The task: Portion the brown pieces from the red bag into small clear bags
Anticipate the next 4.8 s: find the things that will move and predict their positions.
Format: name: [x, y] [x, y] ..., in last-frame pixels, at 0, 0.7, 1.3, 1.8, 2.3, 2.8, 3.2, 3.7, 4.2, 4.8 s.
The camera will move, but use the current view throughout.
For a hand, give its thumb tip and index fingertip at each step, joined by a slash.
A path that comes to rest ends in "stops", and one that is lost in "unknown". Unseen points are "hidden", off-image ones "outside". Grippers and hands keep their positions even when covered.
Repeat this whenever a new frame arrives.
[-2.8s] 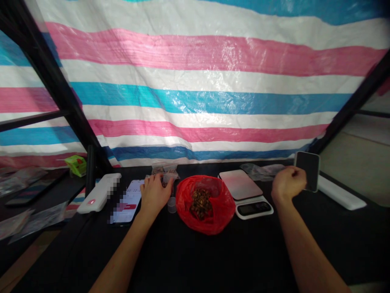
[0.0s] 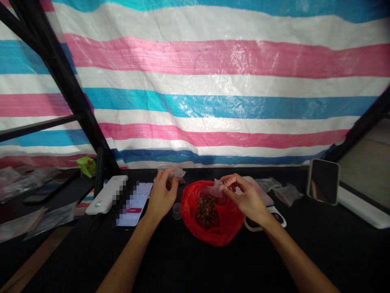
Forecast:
small clear zip bag: [215, 189] [214, 189] [257, 172] [262, 174] stops
small clear zip bag: [176, 174] [177, 177] [174, 171] [198, 184] [206, 188] [203, 188] [204, 190] [212, 191] stops
left hand: [174, 178]/[176, 171] [176, 179]/[177, 172] [171, 176]/[173, 169] [190, 189]/[198, 181] [200, 198]/[204, 189] [204, 196]/[208, 200] [207, 203]/[210, 207] [207, 205]/[214, 204] [210, 205]/[205, 183] [207, 205]/[205, 185]
right hand: [222, 186]/[224, 187] [222, 187]/[218, 174] [264, 174]/[269, 174] [227, 183]/[223, 178] [210, 197]/[209, 200] [208, 201]/[207, 202] [212, 201]/[213, 207] [215, 189]/[213, 175] [211, 195]/[214, 172] [214, 193]/[216, 171]

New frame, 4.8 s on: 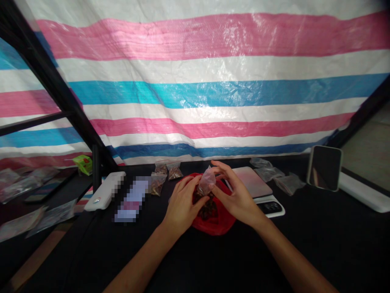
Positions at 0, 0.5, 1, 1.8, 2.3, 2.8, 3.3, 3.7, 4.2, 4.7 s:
red plastic bag of brown pieces: [211, 209] [211, 209] [211, 205] [211, 199] [210, 198] [204, 197] [206, 202] stops
small clear zip bag: [207, 181] [208, 183] [231, 163] stops
small clear zip bag: [157, 184] [157, 184] [157, 184] [157, 184] [157, 184] [161, 172] [196, 181] [199, 184] [201, 188] [197, 188]
left hand: [205, 197]/[202, 177] [204, 193]/[203, 180] [184, 189]/[186, 178] [184, 191]/[196, 188] [186, 188]/[191, 185] [163, 182]/[164, 173] [186, 188]/[198, 179] [195, 193]/[205, 188] [197, 197]/[204, 192] [199, 190]/[200, 193]
right hand: [210, 185]/[211, 162] [217, 181]/[213, 173] [238, 165]/[240, 161] [222, 182]/[217, 169] [229, 185]/[213, 178] [228, 186]/[221, 194] [213, 185]/[206, 184] [207, 188]/[205, 193] [207, 187]/[205, 191] [202, 194]/[201, 194]

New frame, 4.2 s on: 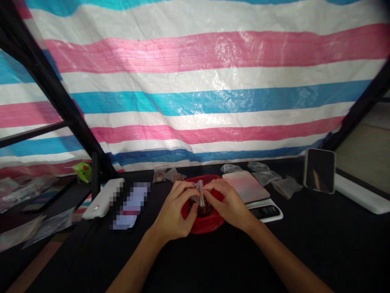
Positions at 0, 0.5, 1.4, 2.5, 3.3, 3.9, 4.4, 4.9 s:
small clear zip bag: [199, 193] [195, 193] [202, 191] [202, 186] [238, 159] [247, 168] hidden hidden
small clear zip bag: [174, 176] [174, 176] [174, 176] [174, 176] [174, 176] [174, 174] [174, 173] [188, 173]
left hand: [195, 202]/[202, 197] [197, 195]/[198, 199] [199, 200]/[199, 203] [201, 202]/[199, 187] [171, 180]/[179, 178] [174, 174]/[170, 171] [171, 172]/[173, 173] [185, 175]/[187, 175]
right hand: [204, 192]/[203, 196] [200, 200]/[199, 199] [209, 188]/[202, 176] [205, 193]/[206, 173] [243, 165]/[246, 166] [261, 166]/[260, 166] [244, 168]/[244, 169] [188, 174]/[186, 176]

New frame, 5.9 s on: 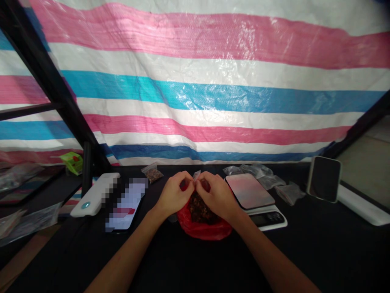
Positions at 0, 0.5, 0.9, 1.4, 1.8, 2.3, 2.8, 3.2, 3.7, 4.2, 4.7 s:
small clear zip bag: [196, 177] [201, 178] [208, 201] [204, 198] [202, 187] [204, 187] [204, 184] [202, 182] [234, 163] [221, 166] [219, 167]
small clear zip bag: [152, 173] [152, 173] [152, 173] [152, 173] [152, 173] [152, 173] [152, 173] [152, 173] [152, 173] [172, 174] [174, 175]
left hand: [193, 181]/[193, 186] [194, 182]/[197, 184] [201, 193]/[201, 188] [201, 193]/[194, 195] [209, 201]/[198, 190] [211, 206]/[207, 176] [211, 201]/[209, 177] [210, 196]/[206, 173] [170, 174]/[166, 172] [171, 182]/[170, 173] [172, 182]/[172, 176]
right hand: [198, 182]/[197, 185] [211, 169]/[206, 163] [210, 170]/[209, 161] [211, 182]/[209, 186] [210, 177]/[206, 179] [209, 179]/[206, 174] [214, 178]/[211, 171] [212, 178]/[208, 173] [241, 162]/[241, 158] [234, 164]/[234, 159] [225, 173]/[216, 173]

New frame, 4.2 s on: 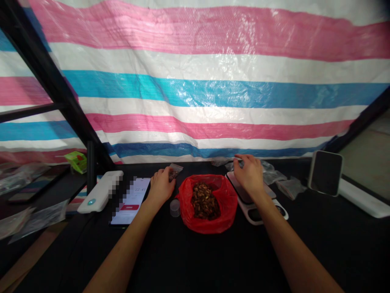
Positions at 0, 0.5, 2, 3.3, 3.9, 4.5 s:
small clear zip bag: [223, 162] [220, 163] [211, 183] hidden hidden hidden
small clear zip bag: [174, 170] [177, 172] [173, 174] [200, 172] [194, 175] [195, 175]
left hand: [173, 179]/[172, 170] [175, 179]/[175, 173] [193, 192]/[205, 188] [191, 175]/[198, 170] [200, 178]/[197, 180] [196, 182]/[197, 185]
right hand: [236, 160]/[235, 156] [226, 169]/[218, 170] [219, 177]/[207, 186] [210, 169]/[207, 166] [202, 179]/[199, 180] [202, 181]/[203, 185]

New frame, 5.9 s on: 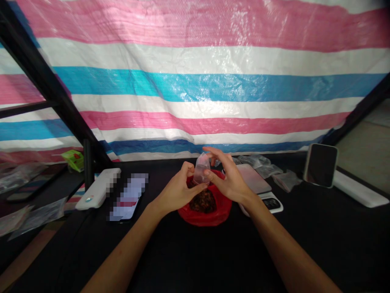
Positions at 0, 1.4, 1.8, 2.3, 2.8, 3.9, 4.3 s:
red plastic bag of brown pieces: [205, 203] [205, 203] [202, 197] [200, 195] [202, 198] [201, 193] [201, 193]
small clear zip bag: [202, 168] [253, 156] hidden hidden hidden hidden hidden
small clear zip bag: hidden hidden hidden hidden hidden [182, 163] [139, 206]
left hand: [207, 185]/[198, 176] [170, 180]/[172, 179] [182, 187]/[181, 180] [175, 195]/[177, 185] [179, 206]/[189, 191] [174, 171]/[173, 162] [128, 193]/[136, 193]
right hand: [205, 171]/[204, 151] [252, 154]/[252, 149] [222, 180]/[212, 173] [229, 182]/[214, 185] [223, 204]/[210, 194] [191, 162]/[187, 162] [163, 172]/[159, 180]

